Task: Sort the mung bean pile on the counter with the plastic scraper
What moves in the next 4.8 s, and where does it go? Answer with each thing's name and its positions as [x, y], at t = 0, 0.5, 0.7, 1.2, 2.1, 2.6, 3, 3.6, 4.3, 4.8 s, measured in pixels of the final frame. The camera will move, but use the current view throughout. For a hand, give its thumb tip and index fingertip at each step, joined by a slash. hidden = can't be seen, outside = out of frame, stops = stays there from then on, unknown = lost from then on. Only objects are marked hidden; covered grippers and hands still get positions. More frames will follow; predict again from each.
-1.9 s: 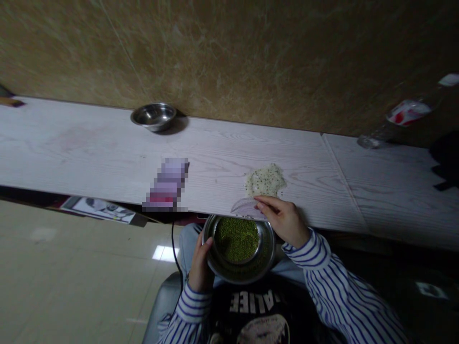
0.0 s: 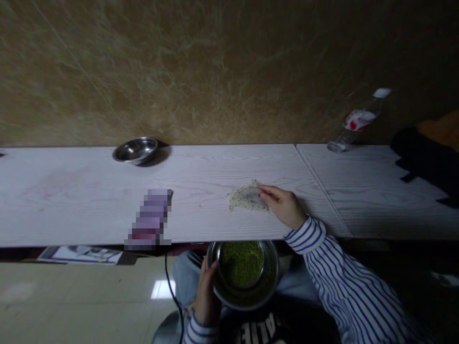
clear semicircular plastic scraper: [253, 196] [263, 173] [259, 175] [256, 186] [252, 202] [254, 209] [265, 211] [272, 219] [272, 222] [273, 224]
pile of rice and mung beans: [249, 197] [249, 197] [249, 197] [249, 200] [248, 206] stops
right hand: [262, 193]/[254, 188] [267, 170]/[264, 165] [262, 173]/[259, 169] [260, 184]/[255, 180] [259, 201]/[253, 196] [262, 208]/[255, 202] [271, 210]/[265, 204] [280, 218]/[272, 213] [281, 220]/[273, 215] [283, 222]/[274, 217]

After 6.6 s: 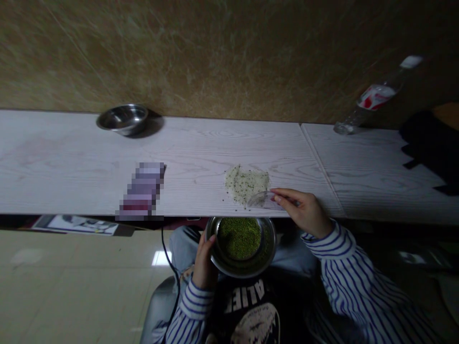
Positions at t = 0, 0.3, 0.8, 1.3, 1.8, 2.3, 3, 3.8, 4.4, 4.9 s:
clear semicircular plastic scraper: [265, 200] [262, 201] [261, 202] [265, 205] [262, 201] [265, 204] [259, 201] [257, 200] [255, 196] [277, 193]
right hand: [274, 197]/[267, 191] [272, 199]/[265, 193] [272, 201]/[265, 195] [275, 202]/[268, 197] [272, 199]/[265, 193] [274, 200]/[268, 196] [268, 199]/[261, 193] [267, 198]/[259, 192] [265, 194]/[257, 188] [285, 191]/[278, 187]

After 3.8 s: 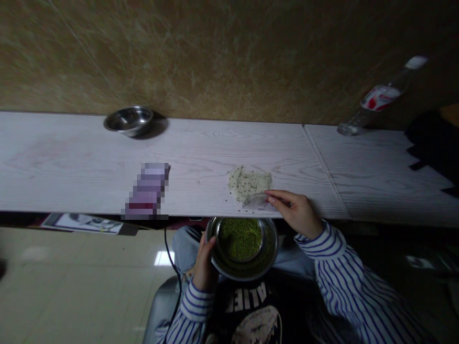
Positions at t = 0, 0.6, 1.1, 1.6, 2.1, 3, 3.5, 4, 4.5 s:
clear semicircular plastic scraper: [260, 201] [257, 197] [279, 194] [292, 196] [285, 203] [278, 208] [280, 208] [274, 209] [281, 203]
nested steel bowls of mung beans: [242, 245] [244, 245] [246, 245] [247, 245] stops
left hand: [213, 235]/[215, 222] [216, 235]/[218, 220] [218, 233]/[219, 219] [220, 233]/[222, 220] stops
right hand: [269, 198]/[262, 193] [268, 194]/[260, 189] [288, 192]/[281, 187] [302, 194]/[297, 189] [296, 202]/[290, 196] [292, 209]/[286, 202] [293, 209]/[286, 203] [287, 210]/[280, 203] [294, 203]/[288, 195]

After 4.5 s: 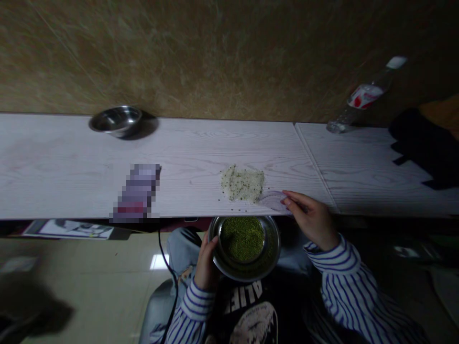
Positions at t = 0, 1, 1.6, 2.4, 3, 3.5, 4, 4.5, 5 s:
clear semicircular plastic scraper: [273, 201] [270, 203] [252, 207] [238, 199] [236, 196] [225, 189] [213, 189] [200, 214] [247, 198]
nested steel bowls of mung beans: [244, 245] [245, 245] [240, 245] [229, 243] [224, 242] [213, 240] [207, 239] [208, 239] [229, 245]
left hand: [216, 235]/[219, 221] [217, 235]/[219, 221] [212, 235]/[214, 221] [200, 236]/[203, 223] [196, 235]/[198, 222] [184, 235]/[186, 223] [178, 234]/[179, 221] [178, 236]/[180, 221] [202, 240]/[204, 226]
right hand: [285, 200]/[280, 193] [281, 203]/[276, 197] [266, 206]/[259, 200] [249, 200]/[242, 192] [246, 196]/[241, 189] [235, 190]/[230, 183] [224, 189]/[217, 182] [212, 208]/[202, 205] [257, 199]/[253, 190]

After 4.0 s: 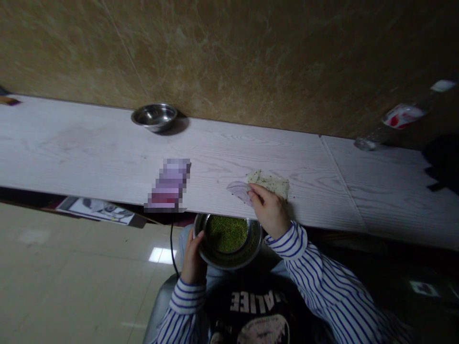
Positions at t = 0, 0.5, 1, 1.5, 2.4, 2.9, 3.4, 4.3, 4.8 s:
clear semicircular plastic scraper: [240, 191] [228, 214] [275, 205] [300, 208] [278, 199] [270, 186] [302, 172] [288, 182] [288, 184]
nested steel bowls of mung beans: [227, 239] [228, 239] [248, 249] [258, 249] [260, 249] [261, 247] [263, 248] stops
pile of rice and mung beans: [268, 185] [268, 185] [268, 185] [268, 185] [266, 189] [259, 185] stops
left hand: [201, 230]/[201, 217] [202, 231]/[202, 218] [223, 239]/[224, 226] [232, 235]/[233, 222] [235, 231]/[235, 221] [237, 229]/[235, 219] [237, 230]/[237, 222] stops
right hand: [251, 192]/[244, 185] [239, 209]/[230, 205] [286, 206]/[281, 198] [311, 209]/[305, 203] [287, 194]/[278, 190] [278, 181]/[269, 177] [306, 173]/[306, 168] [291, 182]/[290, 176] [293, 185]/[290, 179]

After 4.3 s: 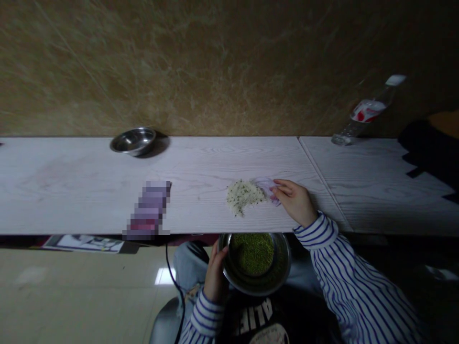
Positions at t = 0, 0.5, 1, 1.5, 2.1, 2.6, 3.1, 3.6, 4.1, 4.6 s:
clear semicircular plastic scraper: [268, 189] [267, 192] [269, 195] [282, 200] [291, 201] [285, 206] [275, 207] [283, 210] [285, 214] [278, 210]
right hand: [270, 189]/[270, 182] [270, 193]/[269, 186] [273, 195]/[270, 189] [287, 198]/[284, 192] [299, 200]/[296, 194] [291, 204]/[288, 198] [284, 206]/[278, 200] [293, 210]/[288, 203] [294, 213]/[289, 207] [287, 210]/[283, 203]

